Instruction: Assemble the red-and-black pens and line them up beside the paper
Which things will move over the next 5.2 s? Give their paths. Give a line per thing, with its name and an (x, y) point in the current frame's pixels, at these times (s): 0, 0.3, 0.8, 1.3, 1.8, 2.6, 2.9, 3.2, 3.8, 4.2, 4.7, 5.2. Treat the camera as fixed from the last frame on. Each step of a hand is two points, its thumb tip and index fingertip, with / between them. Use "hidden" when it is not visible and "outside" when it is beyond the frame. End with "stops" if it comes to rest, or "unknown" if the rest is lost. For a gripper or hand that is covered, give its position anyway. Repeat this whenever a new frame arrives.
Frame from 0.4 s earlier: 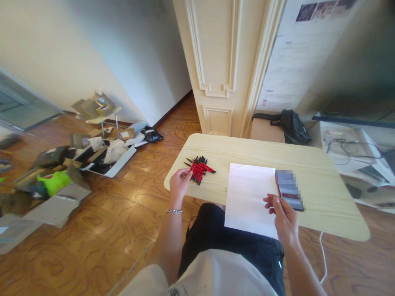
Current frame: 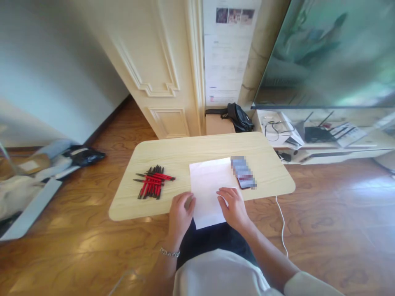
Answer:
left hand: (194, 200)/(194, 195) (197, 196)/(198, 191) (166, 183)/(167, 180) (175, 180)/(177, 180) (170, 182)/(178, 179) (212, 209)/(217, 202) (199, 200)/(202, 198) (197, 199)/(200, 198) (194, 191)/(195, 189) (192, 192)/(193, 190) (198, 189)/(199, 185) (211, 188)/(212, 191)
right hand: (221, 197)/(216, 193) (214, 200)/(212, 191) (210, 193)/(206, 188) (214, 196)/(210, 192) (213, 200)/(209, 196) (211, 185)/(211, 182) (210, 184)/(209, 183) (209, 184)/(209, 187) (221, 181)/(219, 183) (208, 176)/(212, 179) (205, 175)/(209, 181) (206, 173)/(205, 177)

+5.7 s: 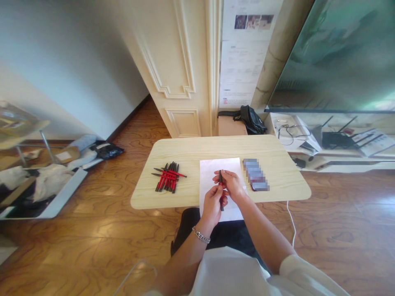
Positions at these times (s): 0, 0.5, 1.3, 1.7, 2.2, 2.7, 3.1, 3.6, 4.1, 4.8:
red-and-black pen (red barrel): (221, 192) (219, 193) (218, 194) (218, 195) (219, 195) (218, 196) (215, 202) (209, 205) (213, 203) (214, 204)
black pen grip and tip section: (220, 176) (219, 177) (217, 178) (217, 179) (218, 178) (218, 178) (218, 168) (213, 173) stops
thin pen ink refill: hidden hidden hidden hidden hidden hidden (216, 180) (208, 184) (212, 182) (213, 183)
left hand: (222, 186)/(225, 190) (221, 187)/(224, 188) (220, 188)/(222, 188) (221, 189)/(222, 188) (220, 190)/(222, 187) (220, 190)/(221, 185) (218, 192)/(219, 188) (211, 194)/(212, 190) (215, 193)/(216, 189) (216, 194)/(217, 191)
right hand: (222, 170)/(216, 174) (219, 174)/(217, 175) (218, 175)/(215, 176) (219, 176)/(215, 176) (217, 178)/(216, 177) (219, 178)/(216, 175) (219, 168)/(218, 166) (212, 175)/(213, 177) (214, 180)/(213, 184) (220, 174)/(221, 178)

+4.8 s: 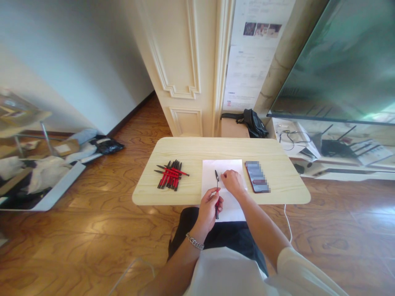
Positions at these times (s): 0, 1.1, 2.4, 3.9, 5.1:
red-and-black pen (red barrel): (217, 203) (219, 204) (224, 202) (235, 175) (236, 175)
thin pen ink refill: (217, 183) (225, 171) (228, 174) stops
left hand: (220, 193)/(220, 190) (221, 193)/(222, 190) (226, 190)/(224, 186) (220, 189)/(219, 188) (206, 187)/(206, 186)
right hand: (223, 174)/(224, 179) (224, 174)/(227, 177) (234, 173)/(233, 174) (237, 176)/(236, 177) (237, 175)/(238, 176)

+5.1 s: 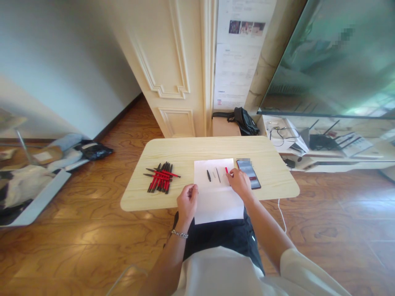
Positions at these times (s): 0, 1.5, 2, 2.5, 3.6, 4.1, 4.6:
red-and-black pen (red barrel): (228, 173) (207, 188) (210, 189) (212, 190) (206, 190) (211, 191) (212, 192)
left hand: (197, 187)/(197, 187) (211, 187)/(212, 185) (215, 190)/(216, 185) (217, 191)/(217, 186) (211, 191)/(212, 186) (216, 193)/(216, 186) (217, 193)/(217, 186)
right hand: (228, 174)/(230, 174) (225, 175)/(224, 176) (218, 177)/(214, 176) (217, 180)/(214, 180) (218, 170)/(218, 171) (221, 167)/(221, 165) (219, 174)/(217, 172)

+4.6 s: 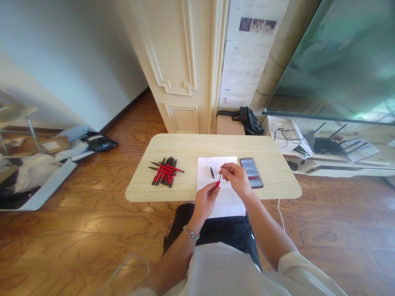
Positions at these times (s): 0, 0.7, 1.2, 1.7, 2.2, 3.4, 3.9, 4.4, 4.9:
red-and-black pen (red barrel): (215, 187) (213, 187) (209, 186) (214, 186) (214, 188) (207, 188) (212, 188) stops
black pen grip and tip section: (212, 172) (212, 172) (212, 172) (212, 172) (212, 172) (214, 167) (222, 160) (221, 163) (218, 173)
thin pen ink refill: (221, 174) (218, 176) (212, 176) (219, 174) (219, 175) (209, 176) (217, 174) (217, 176) hidden
right hand: (223, 170)/(221, 168) (218, 178)/(217, 178) (218, 170)/(219, 172) (224, 165)/(222, 164) (223, 166)/(221, 166) (213, 168)/(213, 168) (223, 161)/(222, 158) (222, 164)/(221, 161) (219, 174)/(217, 172)

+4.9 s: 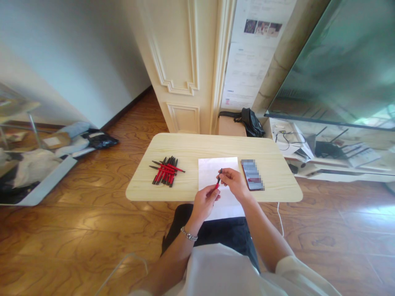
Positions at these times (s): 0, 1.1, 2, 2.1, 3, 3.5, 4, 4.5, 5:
red-and-black pen (red barrel): (215, 187) (215, 189) (219, 196) (219, 196) (219, 197) (219, 195) (220, 196) (219, 191) (223, 178)
black pen grip and tip section: (220, 174) (220, 179) (222, 180) (221, 181) (221, 181) (222, 181) (223, 183) (219, 178) (209, 181)
left hand: (219, 191)/(220, 186) (220, 190)/(217, 191) (223, 192)/(223, 192) (224, 192)/(222, 193) (223, 192)/(224, 192) (224, 193)/(223, 194) (225, 193)/(224, 194) (222, 188)/(221, 187) (223, 180)/(224, 177)
right hand: (221, 176)/(219, 173) (218, 180)/(222, 186) (224, 177)/(220, 176) (222, 178)/(221, 179) (223, 178)/(218, 178) (222, 178)/(221, 182) (225, 177)/(220, 178) (226, 179)/(222, 177) (236, 177)/(231, 177)

